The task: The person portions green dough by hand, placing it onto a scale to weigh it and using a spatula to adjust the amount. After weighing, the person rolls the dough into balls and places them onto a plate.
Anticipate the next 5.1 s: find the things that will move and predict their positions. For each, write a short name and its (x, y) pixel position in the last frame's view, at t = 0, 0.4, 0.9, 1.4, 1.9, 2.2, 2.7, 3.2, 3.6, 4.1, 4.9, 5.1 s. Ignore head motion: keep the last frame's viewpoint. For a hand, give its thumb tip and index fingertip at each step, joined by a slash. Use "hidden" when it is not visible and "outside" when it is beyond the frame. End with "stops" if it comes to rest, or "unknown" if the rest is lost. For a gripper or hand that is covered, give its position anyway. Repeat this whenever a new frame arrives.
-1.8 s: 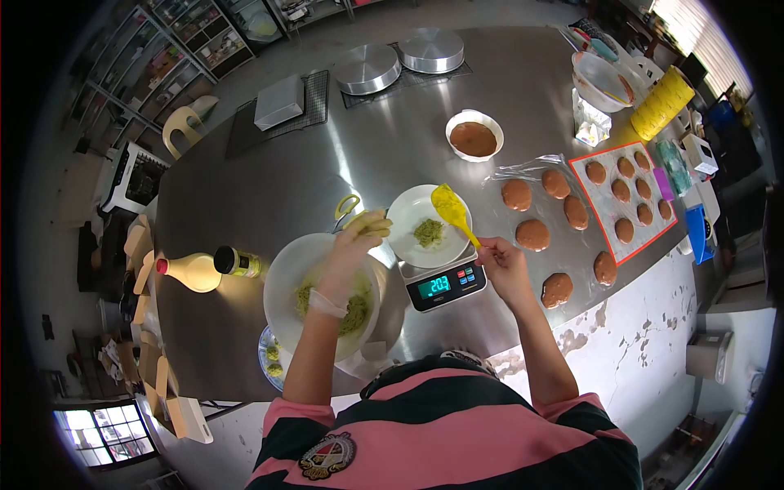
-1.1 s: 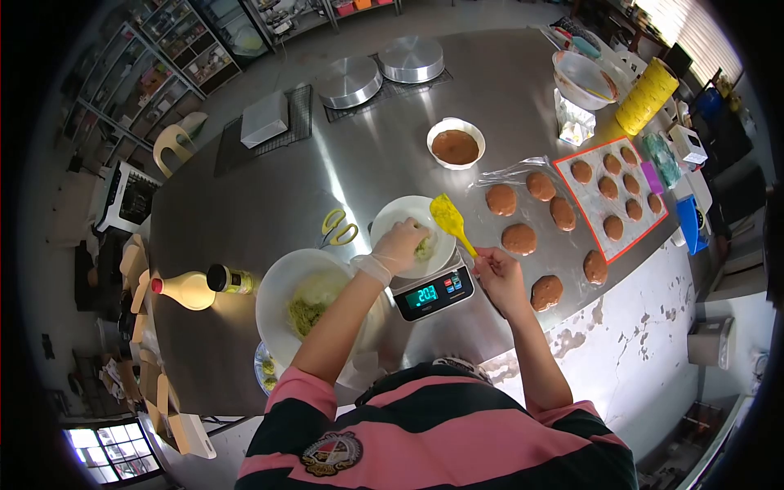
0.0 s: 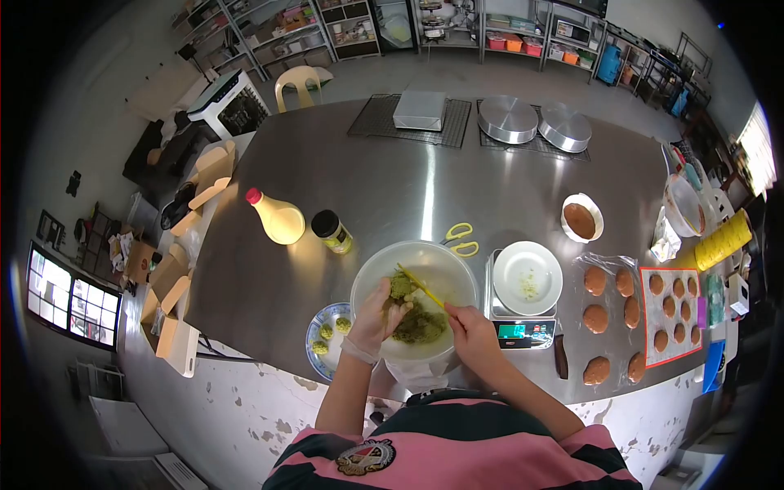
yellow spatula: (424, 289) (421, 298) (441, 288) (435, 293) (428, 299) (425, 293) (422, 300) (423, 295) (419, 302) (431, 297) (430, 299) (443, 294)
left hand: (383, 278)/(404, 275) (395, 283)/(409, 279) (383, 272)/(404, 266) (394, 270)/(416, 267) (390, 276)/(407, 272) (399, 271)/(415, 259) (396, 269)/(403, 261) (395, 261)/(410, 247) (382, 262)/(422, 247) (389, 262)/(421, 247) (407, 264)/(424, 254) (405, 268)/(421, 251)
right hand: (453, 320)/(448, 307) (454, 331)/(447, 315) (470, 324)/(466, 311) (464, 326)/(460, 312) (463, 336)/(454, 317) (464, 329)/(456, 313) (460, 337)/(451, 321) (463, 332)/(457, 317) (464, 332)/(458, 318) (466, 331)/(460, 317) (468, 336)/(462, 322) (479, 329)/(472, 313)

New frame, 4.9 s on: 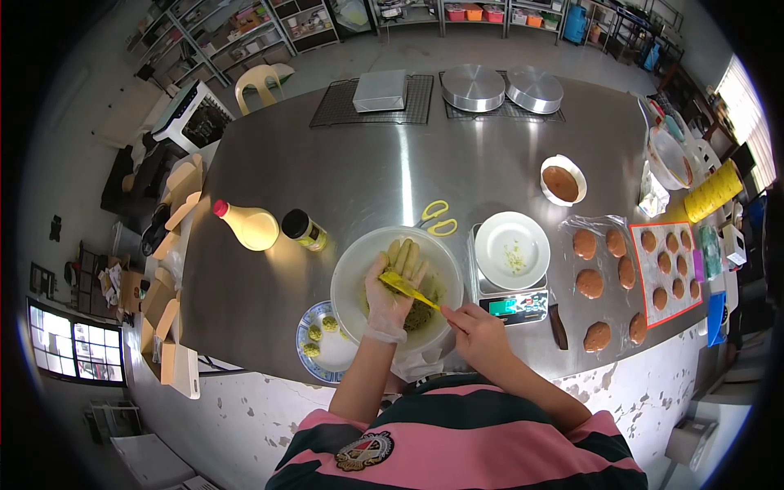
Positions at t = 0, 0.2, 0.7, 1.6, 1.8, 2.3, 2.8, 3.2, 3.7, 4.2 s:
yellow spatula: (408, 289) (420, 283) (409, 300) (420, 287) (413, 287) (421, 293) (424, 282) (419, 290) (432, 278) (427, 273)
green dough portion: (392, 283) (388, 284) (381, 285) (379, 290) (378, 283) (381, 281) (372, 280) (394, 277) (404, 265) (382, 288)
left hand: (380, 255)/(397, 241) (379, 259)/(393, 239) (373, 269)/(382, 238) (356, 259)/(389, 244) (356, 260)/(375, 240) (361, 258)/(375, 241) (345, 259)/(372, 238) (363, 264)/(386, 233) (380, 263)/(402, 248) (367, 277)/(384, 258)
right hand: (454, 323)/(445, 309) (464, 315)/(454, 300) (470, 324)/(453, 310) (475, 314)/(460, 300) (464, 321)/(452, 305) (478, 323)/(460, 304) (469, 315)/(457, 298) (449, 322)/(441, 313) (461, 310)/(456, 298) (465, 309)/(459, 295)

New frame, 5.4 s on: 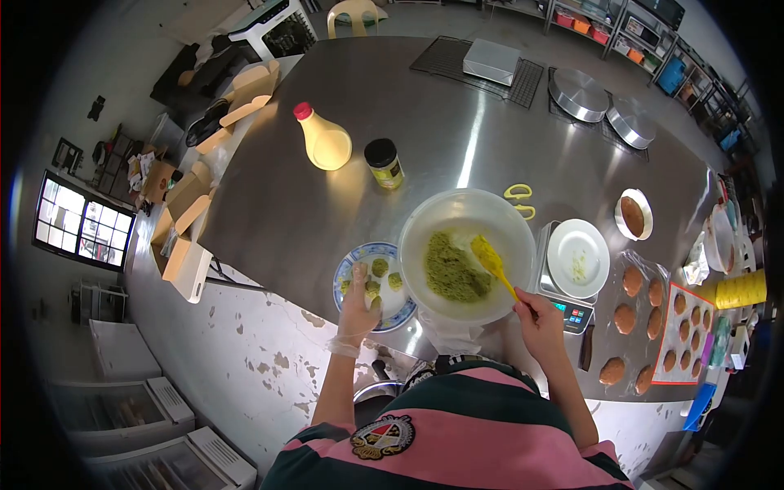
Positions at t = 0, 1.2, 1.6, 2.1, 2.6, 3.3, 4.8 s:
yellow spatula: (494, 263) (495, 274) (492, 275) (490, 275) (485, 275) (481, 275) (493, 255)
left hand: (373, 300)/(357, 262) (449, 236)/(452, 218) (450, 235)/(448, 214) (454, 238)/(454, 213) (454, 239)/(455, 218) (455, 237)/(455, 216) (443, 254)/(444, 237)
right hand: (520, 305)/(518, 290) (505, 296)/(507, 299) (509, 292)/(509, 290) (511, 298)/(511, 293) (510, 292)/(508, 289) (506, 285)/(502, 283) (516, 278)/(513, 274)

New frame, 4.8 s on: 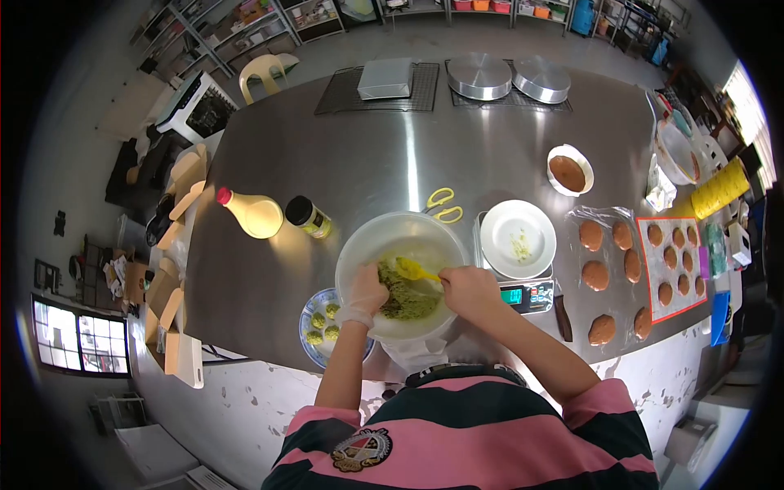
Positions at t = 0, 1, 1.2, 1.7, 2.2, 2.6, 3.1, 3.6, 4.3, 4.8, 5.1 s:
yellow spatula: (418, 271) (444, 294) (449, 299) (442, 294) (450, 280) (446, 275) (440, 265) (499, 251) (539, 257) (548, 249) (551, 247)
green dough portion: (385, 283) (525, 248) stops
small clump of green dough: hidden hidden hidden hidden hidden hidden (389, 270) (463, 232) (514, 244) (506, 245) (506, 248)
left hand: (380, 283)/(377, 267) (522, 253)/(535, 238) (527, 249)/(546, 230) (520, 240)/(539, 219) (499, 224)/(510, 204) (390, 282)/(400, 271) (395, 274)/(398, 258) (469, 238)/(472, 226) (518, 236)/(525, 231) (511, 234)/(516, 233) (512, 235)/(518, 234)
right hand: (447, 285)/(445, 282) (461, 318)/(461, 310) (461, 318)/(462, 311) (461, 314)/(459, 300) (474, 308)/(474, 301) (473, 299)/(471, 294) (471, 292)/(467, 284) (523, 291)/(522, 279) (557, 299)/(558, 285) (558, 287)/(558, 280) (562, 283)/(563, 276)

